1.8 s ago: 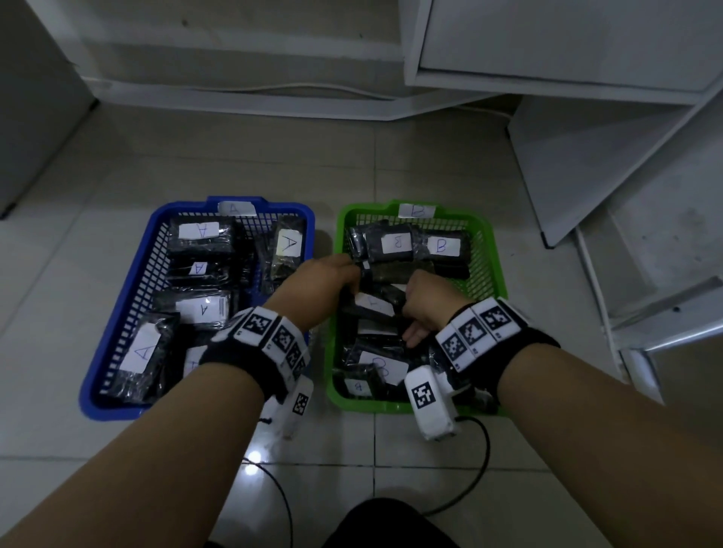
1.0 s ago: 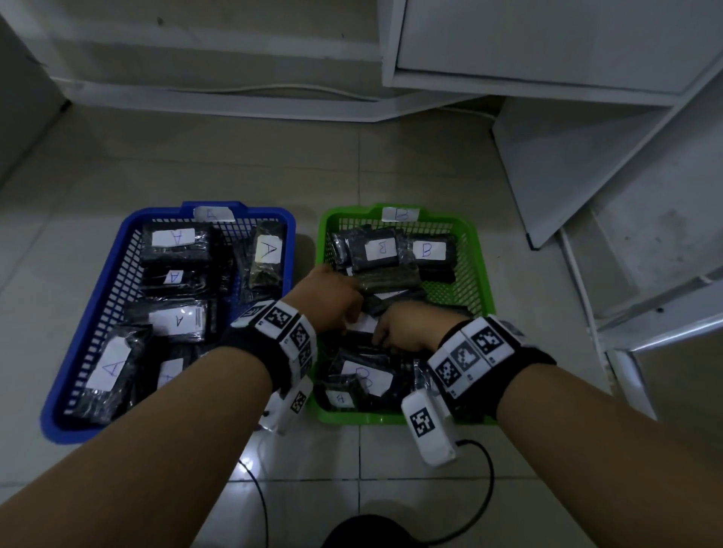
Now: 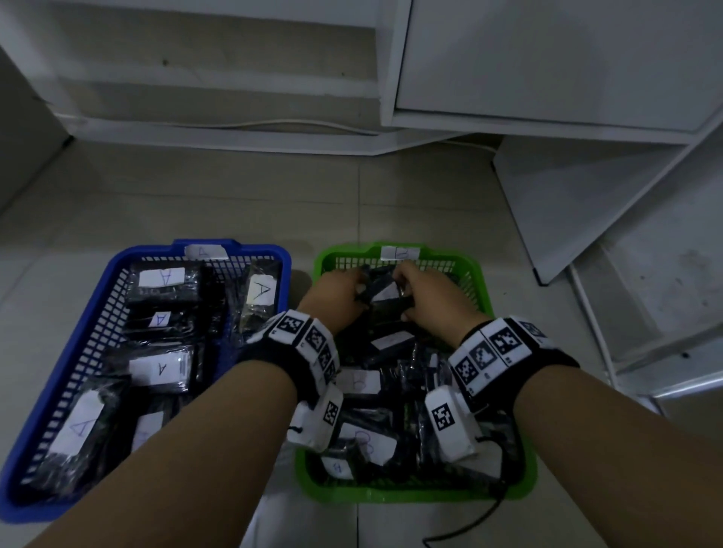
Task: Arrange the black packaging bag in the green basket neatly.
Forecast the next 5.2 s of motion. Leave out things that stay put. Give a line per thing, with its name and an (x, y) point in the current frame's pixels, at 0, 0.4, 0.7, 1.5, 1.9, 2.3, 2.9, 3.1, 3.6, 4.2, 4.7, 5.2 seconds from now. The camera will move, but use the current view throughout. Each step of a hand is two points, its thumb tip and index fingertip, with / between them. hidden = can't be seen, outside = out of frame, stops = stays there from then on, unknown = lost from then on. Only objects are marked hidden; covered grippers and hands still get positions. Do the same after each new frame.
black bag with B label: (385, 292) (364, 291) (355, 297) (347, 298) (341, 296) (344, 304) (378, 283) (384, 285) (384, 290) (417, 314) (420, 312) (428, 312)
black bag with B label: (427, 300) (427, 300) (427, 300) (427, 300) (427, 300) (427, 300) (414, 298) (421, 309) (423, 334) (429, 345) stops
olive-black bag with B label: (387, 340) (377, 337) (376, 343) (362, 361) (352, 372) (357, 385) (370, 395) stops
left hand: (361, 303)/(364, 283) (340, 287)/(347, 272) (327, 293)/(340, 277) (315, 291)/(331, 279) (306, 288)/(326, 275) (309, 295)/(327, 279) (369, 297)/(370, 267) (365, 332)/(370, 269) (357, 334)/(371, 267) (403, 333)/(402, 300) (393, 334)/(395, 320) (386, 314)/(391, 321)
right hand: (402, 319)/(396, 289) (389, 352)/(395, 332) (390, 365)/(382, 329) (381, 392)/(368, 347) (357, 394)/(344, 346) (359, 387)/(346, 360) (428, 327)/(417, 279) (435, 334)/(423, 284) (425, 339)/(419, 311) (424, 326)/(431, 312) (427, 325)/(430, 307) (439, 330)/(426, 303)

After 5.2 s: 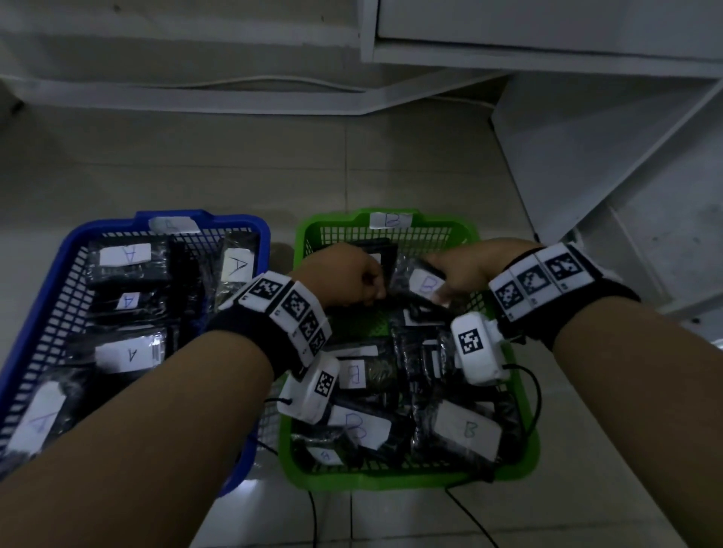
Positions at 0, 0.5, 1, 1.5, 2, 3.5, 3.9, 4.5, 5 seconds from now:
black bag with B label: (421, 284) (419, 306) (426, 308) stops
black bag with large B label: (361, 427) (361, 427) (361, 427) (361, 427) (361, 427) (363, 432) (361, 441) (356, 427) (352, 440)
wide black bag with B label: (465, 431) (465, 431) (465, 431) (465, 431) (465, 431) (465, 431) (453, 429) (454, 414) (452, 423)
small black bag with B label: hidden (349, 278) (348, 297) (343, 319) stops
long black bag with white label: (368, 250) (368, 250) (368, 250) (353, 263) (354, 267) (353, 283) stops
left hand: (376, 287)/(382, 294) (343, 304)/(343, 257) (340, 328)/(345, 276) (354, 302)/(343, 287) (358, 300)/(349, 296) (364, 464)/(360, 411) (320, 435)/(322, 429) (366, 402)/(374, 390) (364, 409)/(356, 403)
right hand: (433, 302)/(419, 273) (398, 296)/(404, 289) (386, 298)/(379, 283) (379, 267)/(384, 247) (390, 265)/(386, 252) (433, 398)/(437, 367) (456, 459)/(440, 387) (457, 451)/(446, 382) (455, 436)/(448, 380)

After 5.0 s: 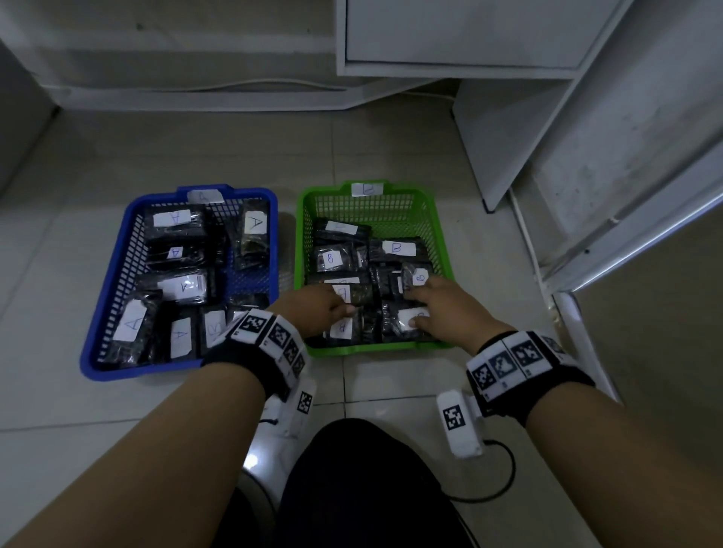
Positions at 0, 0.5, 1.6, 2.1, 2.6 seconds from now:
long black bag with white label: (341, 229) (341, 229) (333, 222) (330, 222) (327, 227)
left hand: (349, 306)/(345, 310) (305, 308)/(316, 302) (309, 253)/(323, 231) (304, 253)/(312, 228) (284, 322)/(274, 294)
right hand: (410, 321)/(406, 291) (400, 315)/(393, 308) (351, 235)/(348, 232) (354, 243)/(347, 240) (354, 328)/(370, 315)

